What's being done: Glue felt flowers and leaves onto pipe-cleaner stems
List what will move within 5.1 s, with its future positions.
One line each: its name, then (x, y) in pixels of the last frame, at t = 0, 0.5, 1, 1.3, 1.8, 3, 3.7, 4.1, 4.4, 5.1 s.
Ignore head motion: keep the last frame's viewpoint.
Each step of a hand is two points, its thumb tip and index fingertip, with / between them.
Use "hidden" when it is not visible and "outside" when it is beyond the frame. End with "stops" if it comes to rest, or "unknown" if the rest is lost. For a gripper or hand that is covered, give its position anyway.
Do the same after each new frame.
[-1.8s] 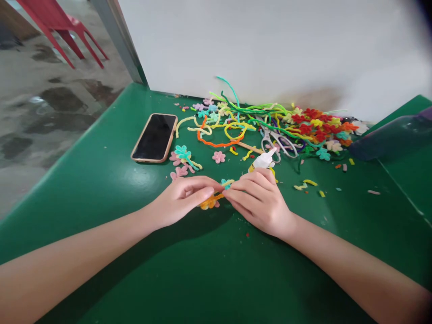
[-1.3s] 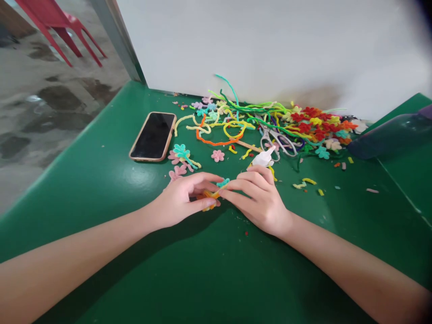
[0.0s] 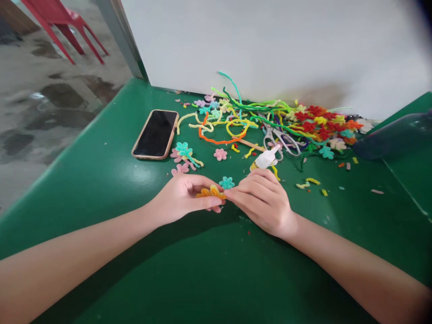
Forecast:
orange pipe-cleaner leaf sprig: (212, 193) (171, 137) (161, 131) (157, 131) (175, 141) (200, 190) (200, 172) hidden hidden hidden
teal pipe-cleaner leaf sprig: (185, 150) (185, 150) (185, 150) (182, 143) (175, 161) (202, 179) (201, 176) (167, 130) (166, 128) (205, 170)
pale yellow pipe-cleaner leaf sprig: (194, 160) (194, 160) (194, 160) (194, 160) (194, 160) (194, 160) (194, 160) (194, 160) (184, 152) (189, 188)
left hand: (222, 202)/(224, 192) (180, 142)/(180, 140) (167, 131)/(169, 129) (163, 130)/(165, 128) (176, 139)/(178, 130) (210, 178)/(216, 173) (209, 178)/(207, 177) (170, 132)/(172, 133) (168, 132)/(170, 132) (197, 160)/(209, 171)
right hand: (233, 197)/(228, 195) (232, 192)/(224, 183) (190, 153)/(193, 156) (195, 148)/(196, 153) (197, 166)/(203, 171) (221, 181)/(214, 174) (225, 177)/(216, 169) (211, 162)/(204, 161) (199, 153)/(196, 156) (216, 191)/(211, 187)

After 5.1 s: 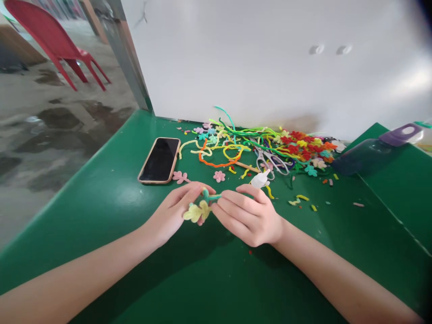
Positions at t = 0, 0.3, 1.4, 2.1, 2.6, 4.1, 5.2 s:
orange pipe-cleaner leaf sprig: hidden hidden (199, 198) (200, 200) (201, 201) (167, 156) (208, 197)
teal pipe-cleaner leaf sprig: (209, 195) (212, 202) (203, 201) (203, 205) (202, 208) (168, 160) (209, 202)
pale yellow pipe-cleaner leaf sprig: (198, 212) (205, 211) (207, 205) (206, 209) (202, 212) (167, 165) (205, 207)
pink pipe-cleaner leaf sprig: (181, 177) (181, 177) (181, 177) (181, 177) (181, 177) (181, 177) (209, 218)
left hand: (203, 187)/(212, 195) (207, 195)/(219, 204) (212, 205)/(210, 206) (214, 208)/(210, 209) (215, 212)/(214, 202) (176, 162)/(172, 161) (218, 210)/(220, 196)
right hand: (221, 214)/(216, 210) (222, 215)/(218, 212) (227, 208)/(221, 205) (228, 206)/(220, 202) (224, 211)/(219, 207) (198, 183)/(199, 186) (227, 213)/(224, 212)

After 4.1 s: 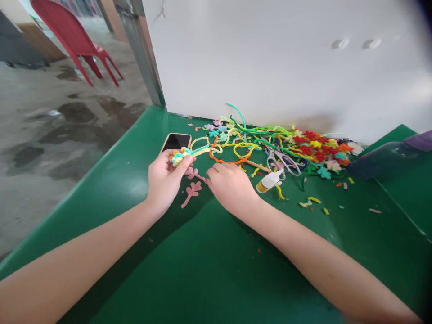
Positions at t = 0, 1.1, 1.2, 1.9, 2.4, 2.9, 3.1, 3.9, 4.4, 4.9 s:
orange pipe-cleaner leaf sprig: (182, 151) (221, 192) (222, 192) (217, 194) (213, 187) hidden hidden hidden (221, 196) (222, 198)
teal pipe-cleaner leaf sprig: (183, 155) (223, 197) (223, 197) (218, 199) (214, 192) (186, 161) (189, 162) (199, 172) (221, 200) (223, 202)
pale yellow pipe-cleaner leaf sprig: (182, 159) (218, 202) (218, 200) (215, 203) (211, 197) (183, 165) (185, 167) (195, 176) (219, 205) (222, 207)
pink pipe-cleaner leaf sprig: (194, 174) (221, 214) (222, 211) (220, 207) (219, 197) (196, 160) (197, 165) (206, 175) (226, 206) (228, 210)
pink pipe-cleaner leaf sprig: (192, 192) (192, 192) (192, 192) (192, 192) (192, 192) (192, 192) (192, 192) (215, 204) (225, 220) (230, 215)
left hand: (191, 157)/(187, 156) (232, 206)/(233, 193) (229, 203)/(232, 193) (228, 203)/(227, 199) (225, 195)/(223, 191) (196, 160)/(195, 159) (198, 162)/(195, 159) (209, 172)/(208, 172) (233, 203)/(233, 203) (231, 208)/(236, 201)
right hand: (211, 179)/(211, 182) (240, 209)/(237, 208) (241, 208)/(238, 206) (240, 208)/(236, 203) (242, 202)/(236, 193) (215, 195)/(207, 192) (195, 197)/(191, 196) (232, 220)/(227, 219) (243, 211)/(238, 210) (242, 210)/(239, 211)

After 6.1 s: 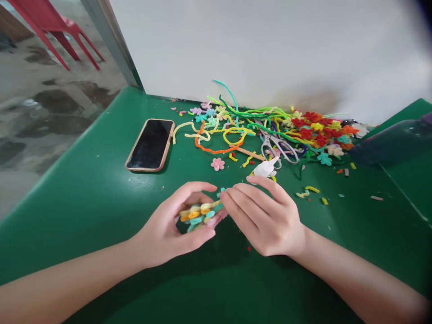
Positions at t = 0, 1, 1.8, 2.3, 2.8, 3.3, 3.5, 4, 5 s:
orange pipe-cleaner leaf sprig: (196, 214) (194, 255) (215, 213) (215, 209) (190, 175) stops
teal pipe-cleaner leaf sprig: (200, 219) (205, 247) (224, 215) (224, 209) (197, 174) stops
pale yellow pipe-cleaner leaf sprig: (201, 225) (210, 226) (213, 220) (213, 214) (192, 172) stops
pink pipe-cleaner leaf sprig: (213, 221) (209, 253) (212, 243) (209, 242) (200, 187) (200, 189) (200, 191) stops
pink pipe-cleaner leaf sprig: (217, 221) (211, 261) (215, 247) (211, 246) (198, 198) (199, 199) (198, 201) stops
silver scissors: (277, 146) (277, 146) (277, 146) (277, 146) (277, 146) (273, 147) (279, 144) (299, 130) (319, 109)
long green pipe cleaner: hidden hidden hidden hidden (282, 131) (282, 131) (282, 131) (288, 111) (316, 97)
left hand: (211, 223)/(214, 194) (226, 233)/(224, 256) (222, 226)/(217, 248) (220, 218)/(214, 240) (202, 186)/(204, 192) (201, 183)/(206, 190) (201, 183)/(205, 192) (202, 184)/(206, 192) (203, 186)/(205, 192)
right hand: (231, 209)/(224, 200) (228, 218)/(214, 205) (215, 231)/(213, 231) (214, 224)/(209, 215) (303, 134)/(300, 134) (272, 153)/(281, 156) (275, 153)/(284, 155) (302, 134)/(297, 143) (337, 109)/(294, 128)

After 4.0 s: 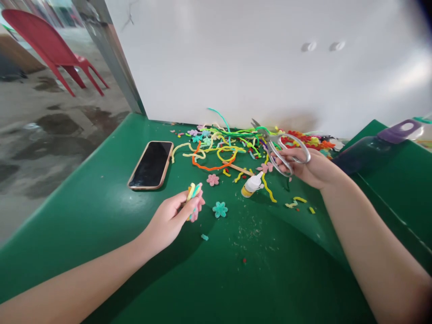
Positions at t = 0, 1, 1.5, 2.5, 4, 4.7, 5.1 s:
teal pipe-cleaner leaf sprig: (196, 190) (196, 191) (196, 189) (195, 190) (198, 213) (218, 151) hidden
pale yellow pipe-cleaner leaf sprig: (192, 189) (193, 189) (192, 188) (191, 187) (192, 214) (213, 149) hidden
silver scissors: (278, 148) (288, 134) (306, 123) (304, 133) (224, 215) (240, 161) (246, 138)
long green pipe cleaner: (267, 135) (283, 126) (304, 118) (295, 178) stops
left hand: (198, 199)/(202, 206) (199, 200)/(202, 206) (198, 197)/(200, 207) (198, 197)/(201, 206) (200, 218)/(205, 231) (223, 163)/(225, 179) (234, 138)/(234, 152)
right hand: (281, 152)/(278, 159) (301, 134)/(273, 148) (297, 135)/(287, 137) (284, 143)/(280, 137) (221, 245)/(238, 204) (236, 185)/(249, 159) (244, 155)/(253, 149)

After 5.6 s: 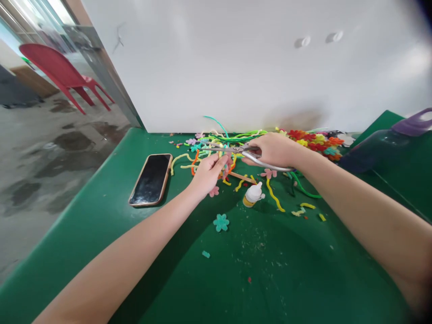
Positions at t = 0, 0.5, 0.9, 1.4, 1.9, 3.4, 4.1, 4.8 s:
teal pipe-cleaner leaf sprig: hidden hidden hidden hidden hidden hidden (212, 164) (187, 199)
pale yellow pipe-cleaner leaf sprig: hidden hidden hidden hidden hidden hidden (207, 163) (191, 195)
pink pipe-cleaner leaf sprig: hidden hidden hidden hidden hidden (222, 161) (215, 168) (186, 193)
pink pipe-cleaner leaf sprig: hidden hidden hidden hidden hidden (223, 165) (216, 171) (184, 194)
silver scissors: (242, 151) (239, 153) (240, 154) (240, 152) (237, 155) (252, 150) (266, 151) (268, 162)
left hand: (228, 155)/(230, 166) (227, 157)/(229, 166) (229, 160)/(230, 169) (227, 158)/(228, 167) (230, 161)/(229, 172) (225, 155)/(227, 160) (215, 168)/(218, 168) (192, 204)/(189, 182)
right hand: (244, 160)/(256, 160) (238, 173)/(246, 161) (239, 169)/(248, 161) (239, 168)/(247, 158) (237, 173)/(242, 159) (256, 156)/(264, 160) (275, 164)/(282, 166) (281, 167)/(279, 160)

